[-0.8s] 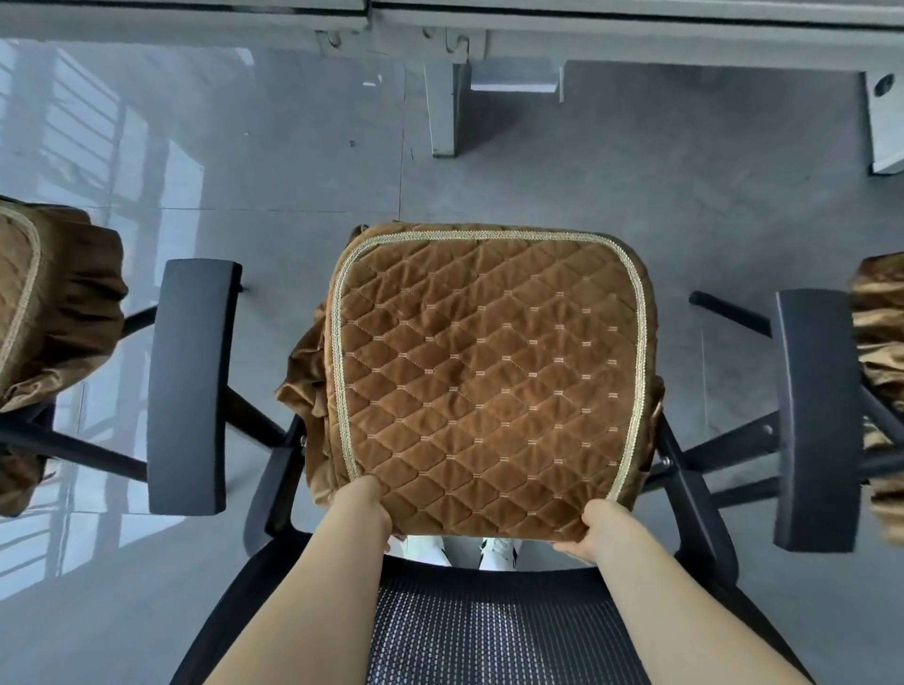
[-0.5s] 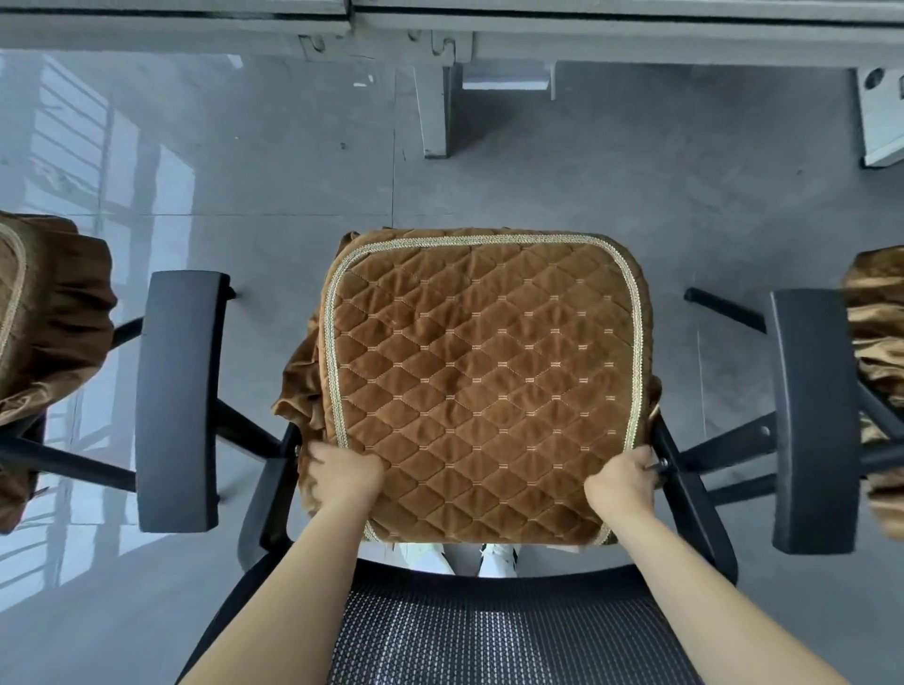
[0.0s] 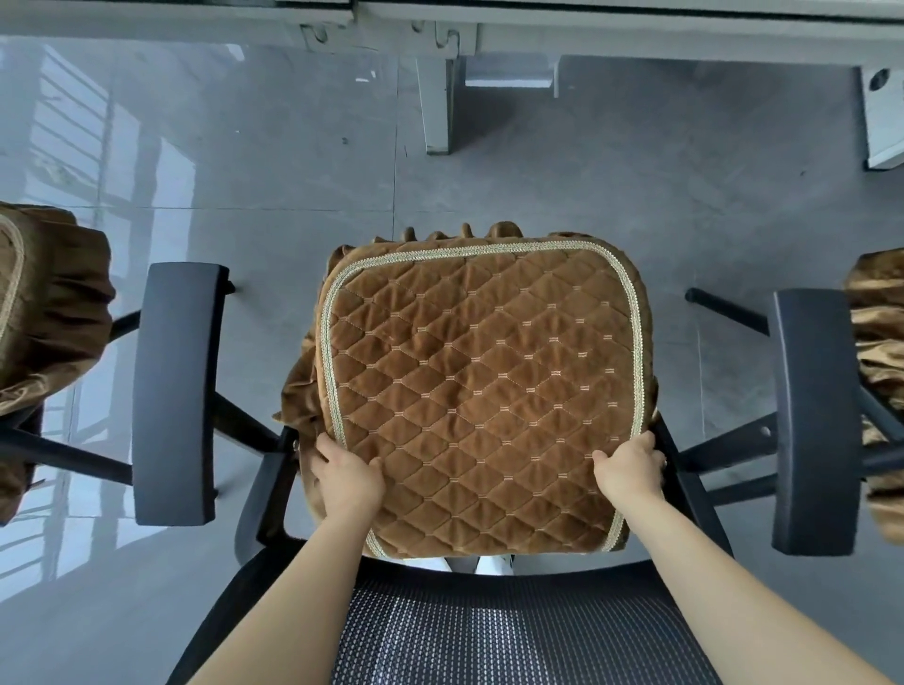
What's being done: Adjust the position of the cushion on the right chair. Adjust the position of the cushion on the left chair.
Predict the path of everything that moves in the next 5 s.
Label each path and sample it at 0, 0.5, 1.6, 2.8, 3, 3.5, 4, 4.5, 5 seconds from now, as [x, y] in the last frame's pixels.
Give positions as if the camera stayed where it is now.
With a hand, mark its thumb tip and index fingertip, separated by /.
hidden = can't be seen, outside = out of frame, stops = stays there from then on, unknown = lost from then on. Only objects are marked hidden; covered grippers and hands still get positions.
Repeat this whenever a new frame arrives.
brown quilted seat cushion: [483, 397] [482, 398] [491, 416] [481, 406] [483, 402] [504, 342] stops
left hand: [377, 457]/[318, 437] [377, 420]/[341, 381] [372, 290]/[319, 288] [437, 389]/[420, 341] [392, 454]/[362, 403] [325, 610]/[337, 574] outside unknown
right hand: [599, 455]/[646, 440] [583, 415]/[633, 372] [626, 286]/[657, 298] [544, 374]/[537, 323] [602, 424]/[617, 363] [540, 584]/[530, 505] outside unknown

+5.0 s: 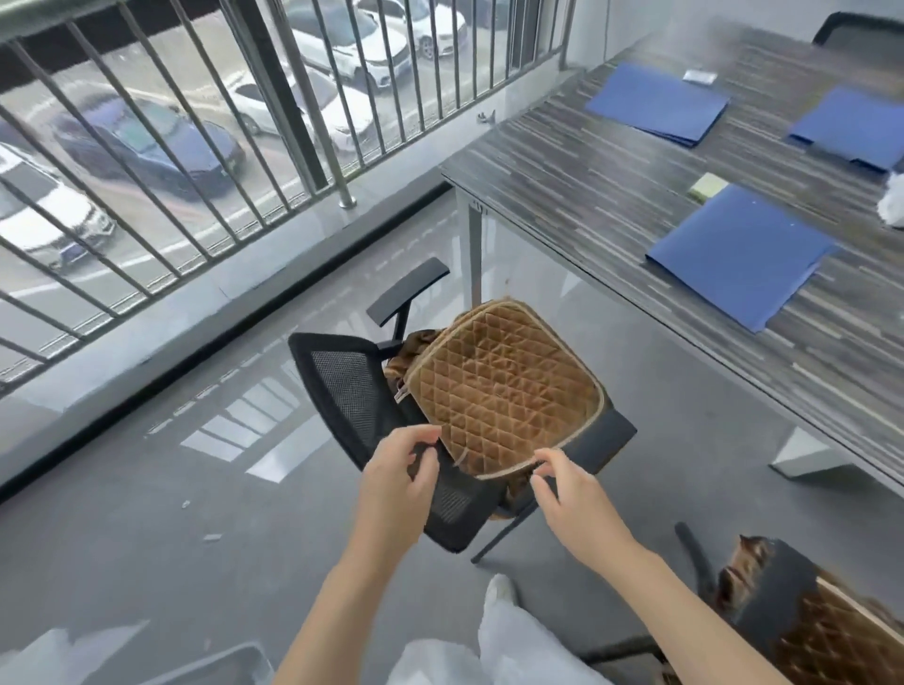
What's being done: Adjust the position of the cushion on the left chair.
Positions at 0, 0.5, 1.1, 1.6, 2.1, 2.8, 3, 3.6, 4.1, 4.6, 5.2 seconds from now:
brown quilted seat cushion: [501, 388] [501, 388] [501, 388] [503, 403] [519, 385] [517, 394] [502, 410] [506, 414] [493, 419] [486, 419] [483, 423]
left hand: [428, 450]/[446, 433] [434, 359]/[437, 355] [422, 360]/[419, 365] [429, 371]/[424, 373] [457, 332]/[451, 339] [438, 365]/[431, 369] [415, 386]/[411, 388] [440, 363]/[427, 350] [420, 369]/[415, 355] [434, 350]/[439, 329] [468, 331]/[454, 318]
right hand: [537, 473]/[534, 453] [541, 404]/[539, 407] [489, 428]/[486, 443] [483, 439]/[475, 450] [525, 415]/[512, 420] [508, 439]/[505, 446] [488, 465]/[490, 473] [530, 433]/[547, 454] [513, 451]/[522, 467] [542, 430]/[562, 443] [574, 408]/[596, 417]

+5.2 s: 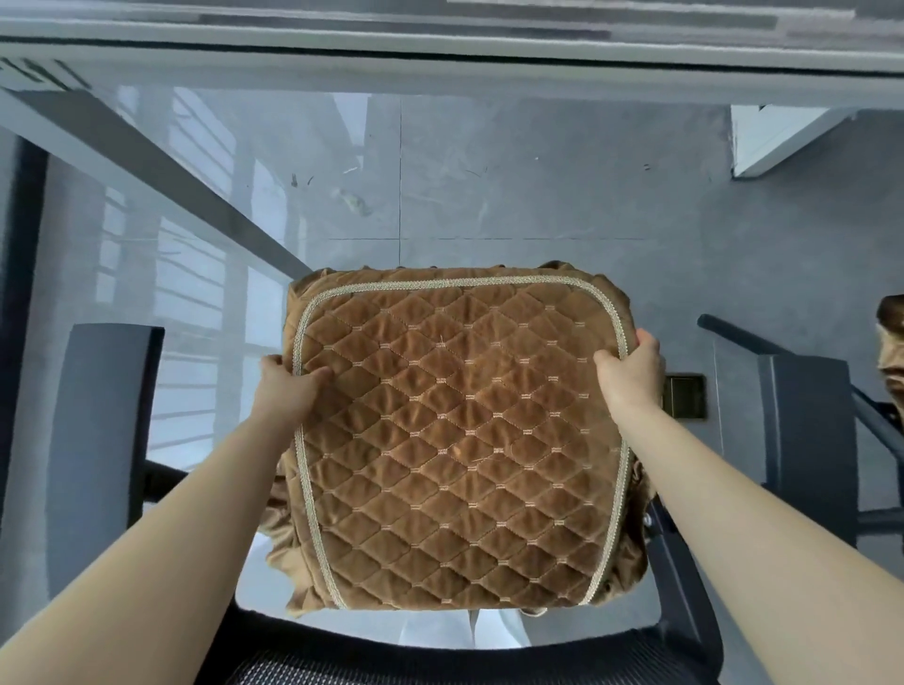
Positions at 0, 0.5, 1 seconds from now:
left hand: [329, 366]/[282, 357] [331, 360]/[288, 342] [414, 366]/[410, 302]
right hand: [607, 351]/[641, 332] [594, 372]/[632, 365] [534, 363]/[544, 309]

